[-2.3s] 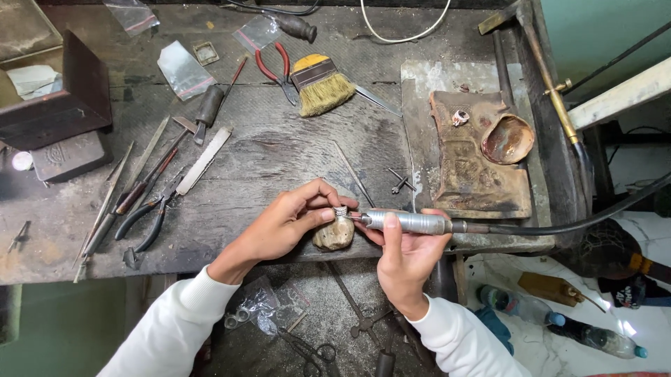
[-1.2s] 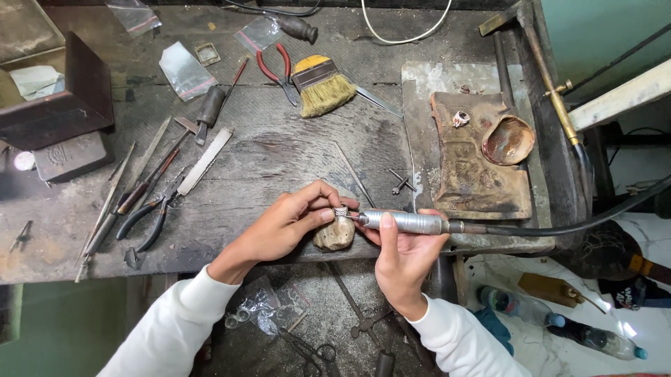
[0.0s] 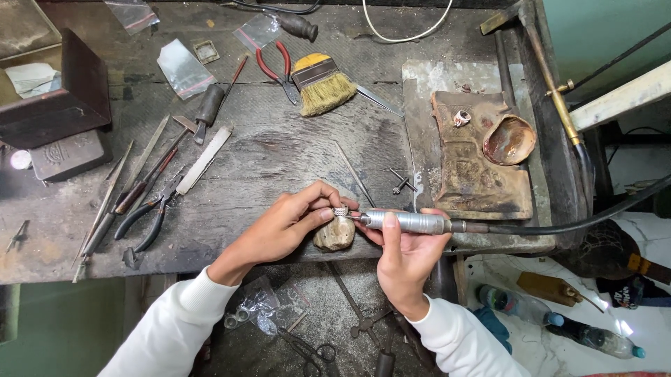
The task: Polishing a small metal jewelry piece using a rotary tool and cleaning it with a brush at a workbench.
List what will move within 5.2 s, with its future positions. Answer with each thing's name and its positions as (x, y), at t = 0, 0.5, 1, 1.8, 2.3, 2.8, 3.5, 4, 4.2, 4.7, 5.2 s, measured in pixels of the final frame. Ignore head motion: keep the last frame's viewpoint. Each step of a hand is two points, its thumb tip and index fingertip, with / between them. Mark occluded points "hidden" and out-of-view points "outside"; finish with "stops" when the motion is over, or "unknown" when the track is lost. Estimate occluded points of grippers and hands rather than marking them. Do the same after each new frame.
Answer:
small silver ring: (341, 212) (341, 212) (340, 211) (314, 218) (292, 279) (288, 271) (296, 307) (298, 293) (299, 288) (299, 293) (300, 297)
silver rotary tool handpiece: (408, 222) (409, 221) (407, 220) (471, 169) stops
wide yellow bristle brush: (321, 83) (321, 83) (321, 83) (321, 83) (321, 83) (302, 76) (395, 262) (332, 312) (360, 294) (328, 305) (341, 302)
left hand: (333, 210)/(337, 212) (332, 210)/(343, 210) (330, 209)/(342, 209) (312, 234)/(312, 194) (298, 294)/(293, 262) (293, 285)/(285, 255) (309, 318)/(295, 297) (306, 302)/(295, 269) (304, 299)/(302, 269) (293, 283)/(297, 287) (313, 306)/(315, 290)
right hand: (390, 219)/(420, 212) (387, 215)/(418, 209) (387, 215)/(418, 208) (488, 190)/(487, 196) (328, 109)/(344, 77) (313, 111)/(313, 47) (411, 284)/(422, 253) (359, 334)/(356, 322) (377, 316)/(400, 300) (335, 316)/(346, 292) (347, 314)/(359, 299)

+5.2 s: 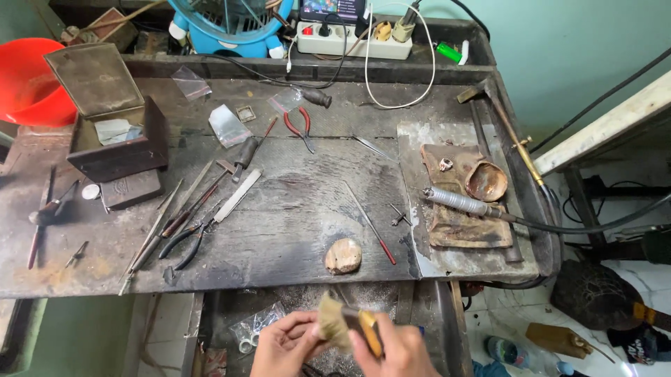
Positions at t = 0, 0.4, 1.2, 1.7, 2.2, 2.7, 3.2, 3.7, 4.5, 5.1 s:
small silver ring: (313, 313) (314, 316) hidden hidden hidden hidden hidden hidden (325, 259) (344, 229)
wide yellow bristle brush: (349, 323) (385, 278) (384, 261) (379, 270) (385, 270) (385, 267) (384, 269) (418, 246) (356, 173) (349, 185)
left hand: (322, 331)/(324, 317) (325, 326)/(317, 291) (344, 5)/outside (352, 10)/outside (343, 1)/outside (344, 9)/outside (348, 6)/outside (334, 136)/(378, 104) (330, 268)/(333, 252) (345, 236)/(345, 236)
right hand: (354, 334)/(365, 321) (385, 294)/(401, 287) (386, 266)/(406, 245) (380, 273)/(403, 255) (385, 272)/(409, 254) (386, 271)/(408, 254) (387, 272)/(408, 254) (422, 256)/(449, 241) (365, 181)/(381, 153) (437, 225)/(447, 219)

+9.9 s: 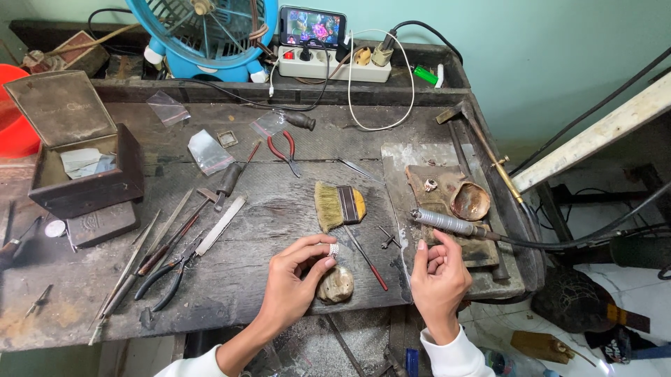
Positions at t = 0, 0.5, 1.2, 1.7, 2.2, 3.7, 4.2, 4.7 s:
left hand: (333, 258)/(335, 255) (334, 260)/(336, 260) (337, 262)/(336, 265) (334, 260)/(330, 268) (332, 259)/(336, 259) stops

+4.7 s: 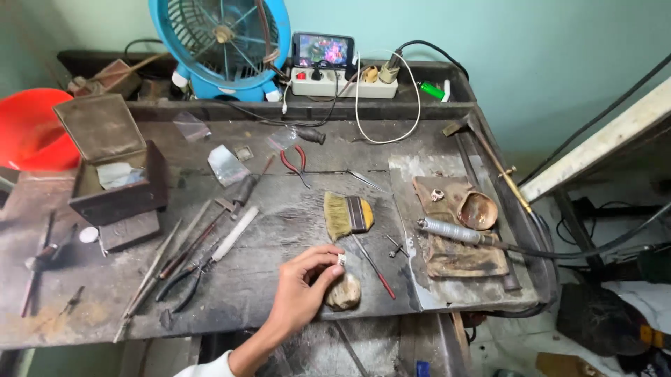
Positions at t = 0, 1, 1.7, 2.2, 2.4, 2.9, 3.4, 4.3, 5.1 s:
small silver ring: (342, 260) (352, 280) (350, 278) (352, 278) (353, 280) (354, 288) stops
left hand: (341, 266)/(343, 264) (353, 287)/(352, 288) (353, 285)/(348, 285) (351, 284)/(355, 284) (353, 288)/(354, 287) (357, 294)/(349, 294) (360, 306)/(360, 293) (360, 301)/(351, 297) (359, 299)/(353, 297)

